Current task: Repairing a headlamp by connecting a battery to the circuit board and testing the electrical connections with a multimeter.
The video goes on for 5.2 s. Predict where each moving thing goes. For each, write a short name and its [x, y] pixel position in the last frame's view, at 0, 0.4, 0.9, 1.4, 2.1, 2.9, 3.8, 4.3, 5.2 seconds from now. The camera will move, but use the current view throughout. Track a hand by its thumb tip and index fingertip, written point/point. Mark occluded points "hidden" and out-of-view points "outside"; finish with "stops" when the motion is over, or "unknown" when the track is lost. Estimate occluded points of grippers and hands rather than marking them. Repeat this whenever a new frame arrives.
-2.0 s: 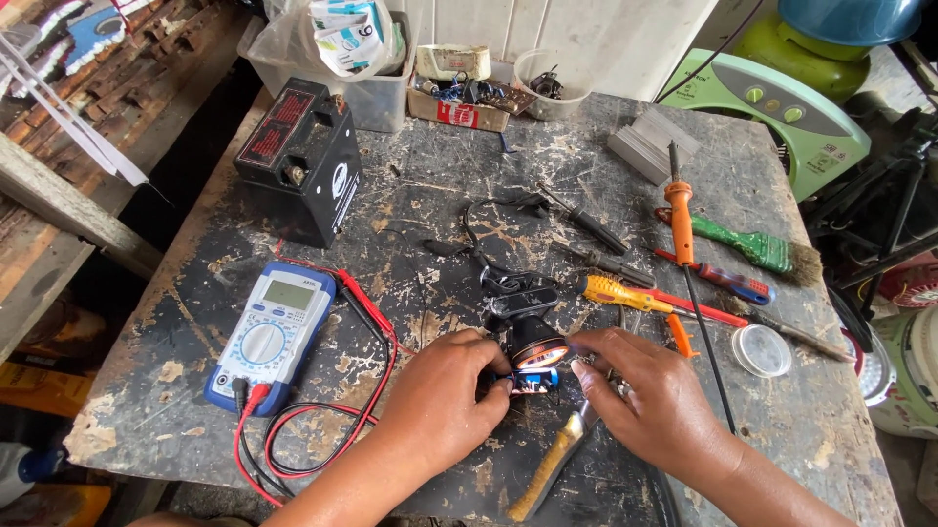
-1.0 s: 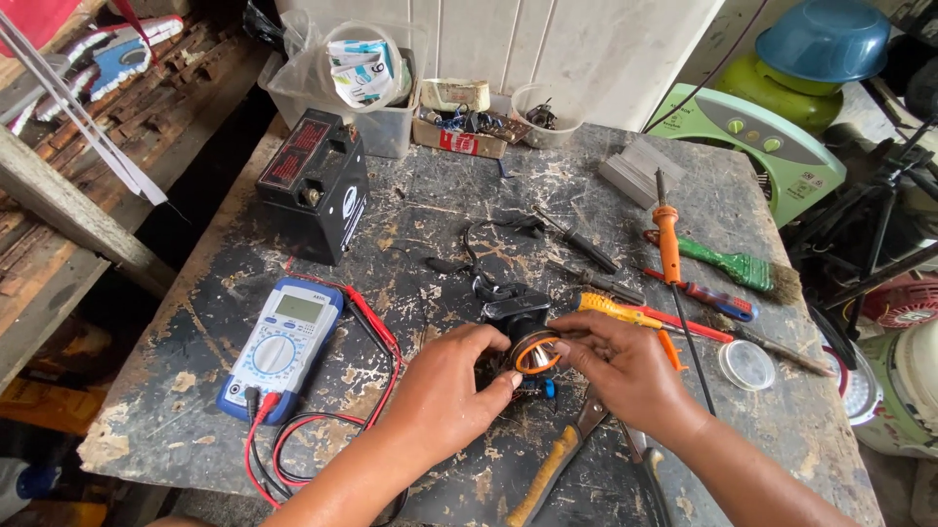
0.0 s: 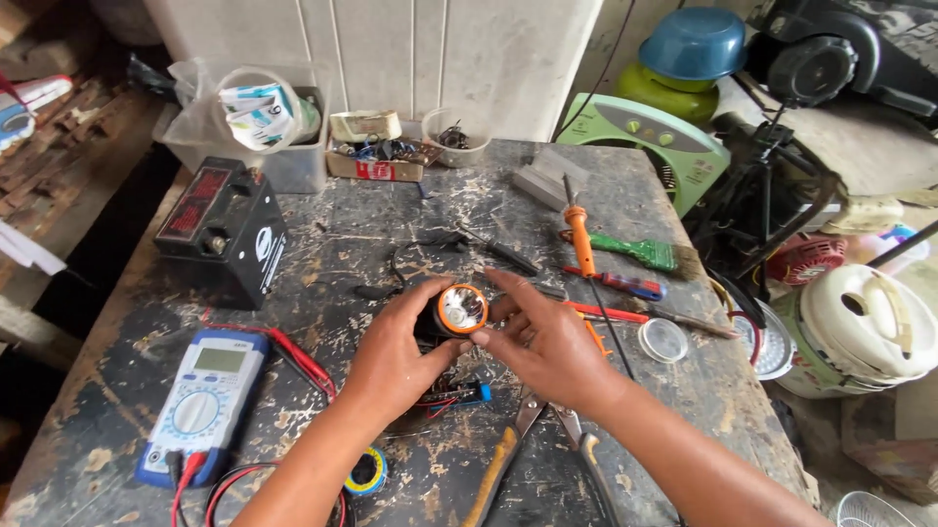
clear round lens cap: [663, 340] [659, 340] [643, 314] [457, 320] [453, 325] [481, 313] [466, 305] [465, 309] [479, 318]
left hand: [467, 343]/[456, 276] [470, 349]/[456, 285] [470, 360]/[454, 284] [460, 353]/[452, 289] [471, 352]/[457, 296] [477, 361]/[465, 285] [480, 347]/[458, 280] [478, 345]/[458, 282] [482, 348]/[473, 285]
right hand: [477, 338]/[488, 274] [654, 331]/[670, 319] [633, 345]/[649, 291] [464, 347]/[457, 292] [453, 353]/[442, 303] [467, 328]/[490, 304] [496, 388]/[473, 386] [503, 349]/[491, 339] [476, 348]/[477, 292]

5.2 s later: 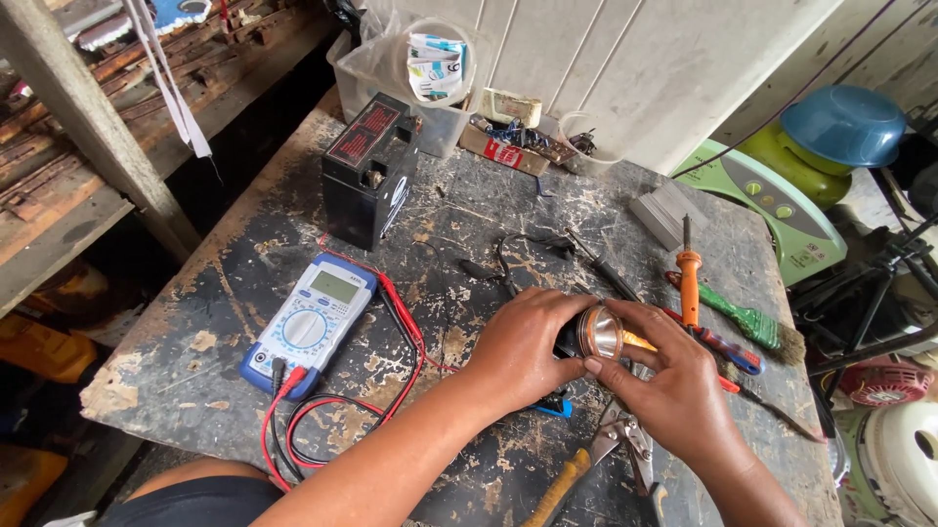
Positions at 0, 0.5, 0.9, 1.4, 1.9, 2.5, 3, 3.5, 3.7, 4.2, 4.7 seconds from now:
black headlamp housing with orange rim: [580, 335] [579, 333] [585, 335] [592, 320] [592, 317] [583, 319] [588, 325] [599, 331] [594, 337] [571, 353] [605, 371]
clear round lens cap: [601, 334] [597, 334] [600, 328] [609, 316] [612, 310] [604, 315] [608, 320] [613, 326] [614, 334] [582, 362] [617, 382]
left hand: [591, 364]/[599, 299] [591, 365]/[589, 304] [603, 377]/[594, 303] [592, 343]/[593, 280] [590, 340]/[590, 284] [581, 342]/[585, 290] [597, 356]/[588, 305] [596, 363]/[593, 312] [593, 369]/[586, 309] [574, 377]/[573, 317] [595, 409]/[603, 364]
right hand: [587, 362]/[602, 307] [584, 371]/[599, 306] [594, 339]/[605, 321] [627, 319]/[621, 280] [607, 343]/[620, 285] [601, 351]/[610, 288] [613, 356]/[616, 294] [619, 369]/[618, 302] [636, 340]/[628, 295] [588, 377]/[593, 343] [669, 319]/[614, 355]

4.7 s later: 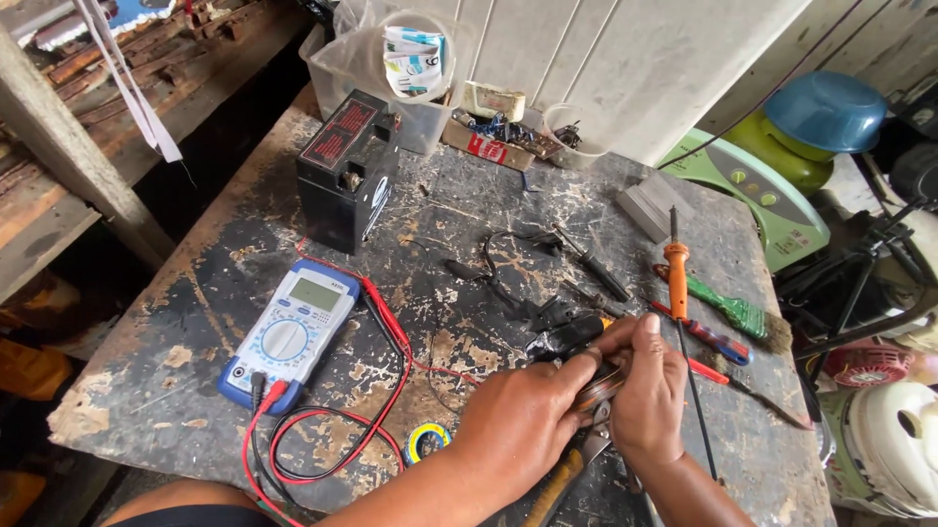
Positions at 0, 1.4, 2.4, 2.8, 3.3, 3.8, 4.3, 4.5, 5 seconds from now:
black headlamp housing with orange rim: [591, 373] [572, 318] [533, 279] [539, 281] [557, 303] [530, 293] [516, 292] stops
clear round lens cap: [602, 385] [579, 309] [531, 257] [537, 258] [562, 291] [525, 269] [502, 269] stops
circuit board with blue battery: [538, 400] [538, 400] [538, 400] [538, 400] [538, 400] [538, 400] [534, 375] stops
left hand: [581, 413]/[588, 367] [568, 324]/[567, 281] [532, 266]/[536, 244] [537, 267]/[538, 250] [568, 317]/[571, 251] [537, 292]/[520, 247] [497, 318]/[488, 312] [489, 351]/[493, 340] [510, 378]/[528, 348]
right hand: [653, 319]/[599, 357] [589, 343]/[584, 298] [563, 259]/[537, 245] [558, 265]/[540, 247] [574, 320]/[576, 266] [596, 406]/[595, 357] [563, 394]/[558, 355] [553, 392]/[557, 344] [562, 389]/[553, 366]

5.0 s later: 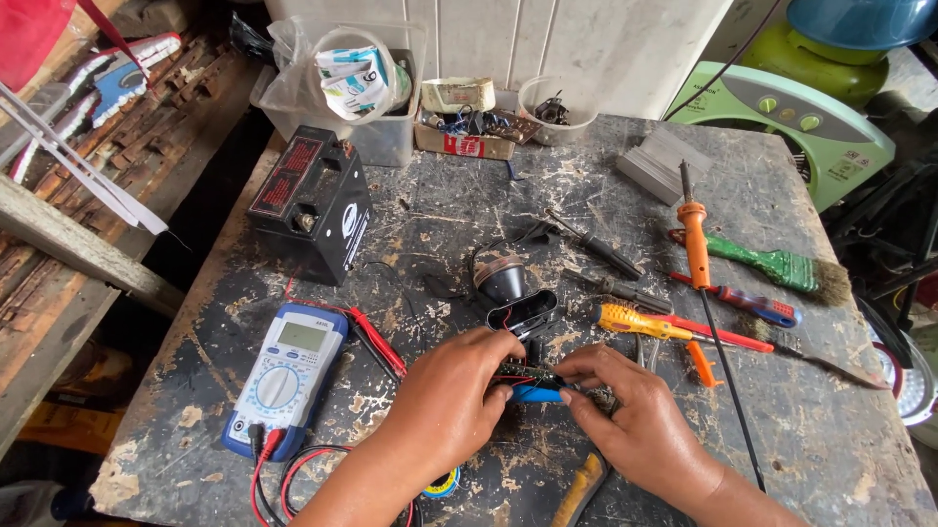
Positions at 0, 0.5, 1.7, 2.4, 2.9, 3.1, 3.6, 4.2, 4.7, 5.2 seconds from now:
left hand: [504, 392]/[520, 357] [501, 399]/[512, 370] [511, 398]/[518, 374] [509, 389]/[523, 359] [508, 384]/[513, 379] [511, 384]/[516, 378] [509, 383]/[518, 371] [513, 383]/[516, 375] [508, 381]/[515, 369] [487, 393]/[502, 365]
right hand: [566, 394]/[555, 370] [565, 392]/[547, 373] [566, 399]/[550, 370] [566, 399]/[550, 372] [567, 400]/[551, 373] [568, 401]/[551, 374] [569, 400]/[554, 373] [567, 399]/[553, 370] [567, 400]/[551, 370] [561, 413]/[552, 364]

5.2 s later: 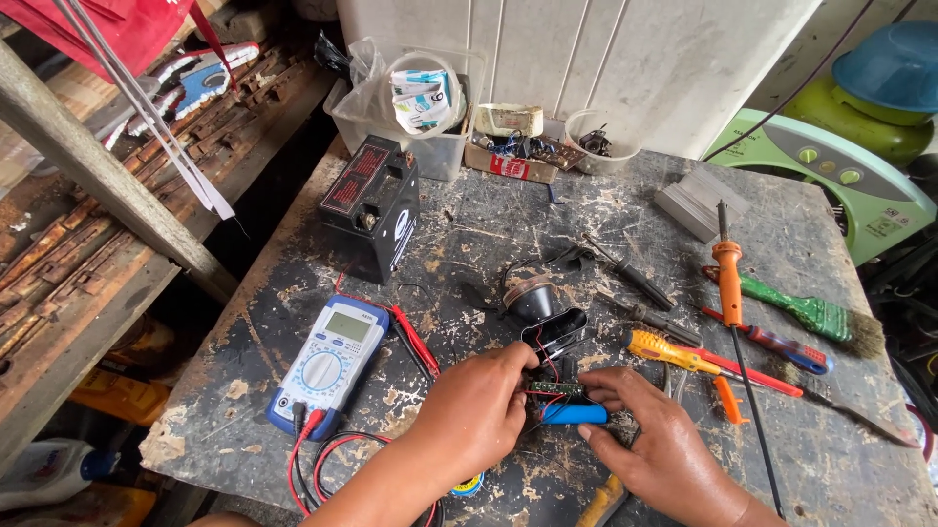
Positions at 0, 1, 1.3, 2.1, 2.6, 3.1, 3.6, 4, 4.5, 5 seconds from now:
circuit board with blue battery: [567, 403] [574, 402] [572, 405] [562, 406] [569, 404] [570, 375] [569, 350] [571, 348] [567, 361] [556, 416]
left hand: [516, 399]/[531, 374] [500, 368]/[520, 355] [497, 366]/[521, 351] [534, 421]/[523, 389] [543, 414]/[534, 404] [546, 386]/[539, 382] [537, 351]/[536, 356] [536, 351]/[539, 357] [553, 392]/[537, 372] [537, 432]/[521, 403]
right hand: [585, 427]/[580, 379] [581, 428]/[578, 373] [588, 430]/[571, 375] [587, 427]/[566, 378] [584, 422]/[570, 382] [601, 392]/[609, 351] [591, 372]/[594, 336] [594, 367]/[604, 335] [590, 384]/[602, 348] [580, 437]/[574, 397]

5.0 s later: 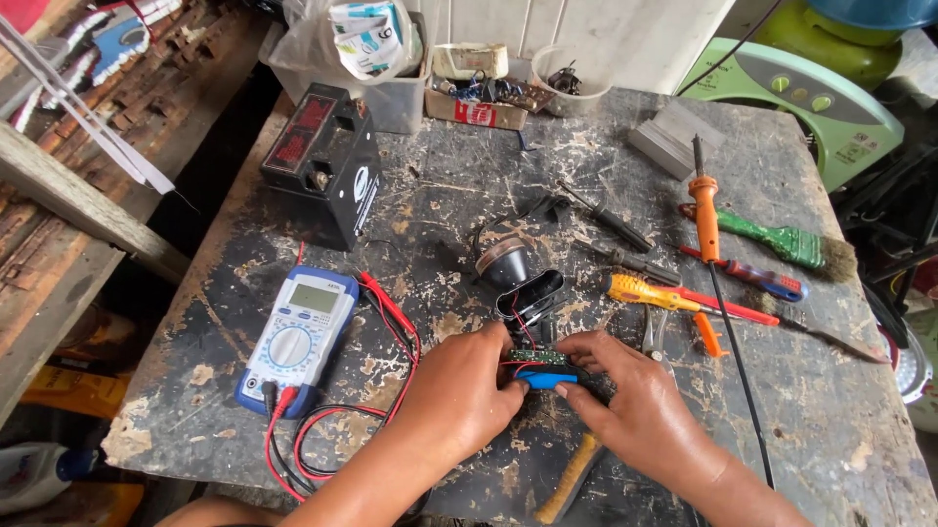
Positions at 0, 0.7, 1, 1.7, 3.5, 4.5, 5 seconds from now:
circuit board with blue battery: [539, 369] [553, 370] [553, 369] [556, 375] stops
orange soldering iron: [705, 214] [705, 214] [709, 208] [847, 264] [740, 463] [692, 477] [685, 478]
left hand: [521, 386]/[503, 360] [540, 389]/[528, 363] [543, 384]/[525, 359] [546, 386]/[544, 354] [527, 399]/[532, 385] [543, 399]/[536, 389] [538, 397]/[539, 381]
right hand: [564, 387]/[556, 348] [573, 380]/[564, 341] [720, 254]/[711, 237] [891, 258]/[835, 212] [746, 499]/[748, 437] outside/[707, 455] outside/[701, 460]

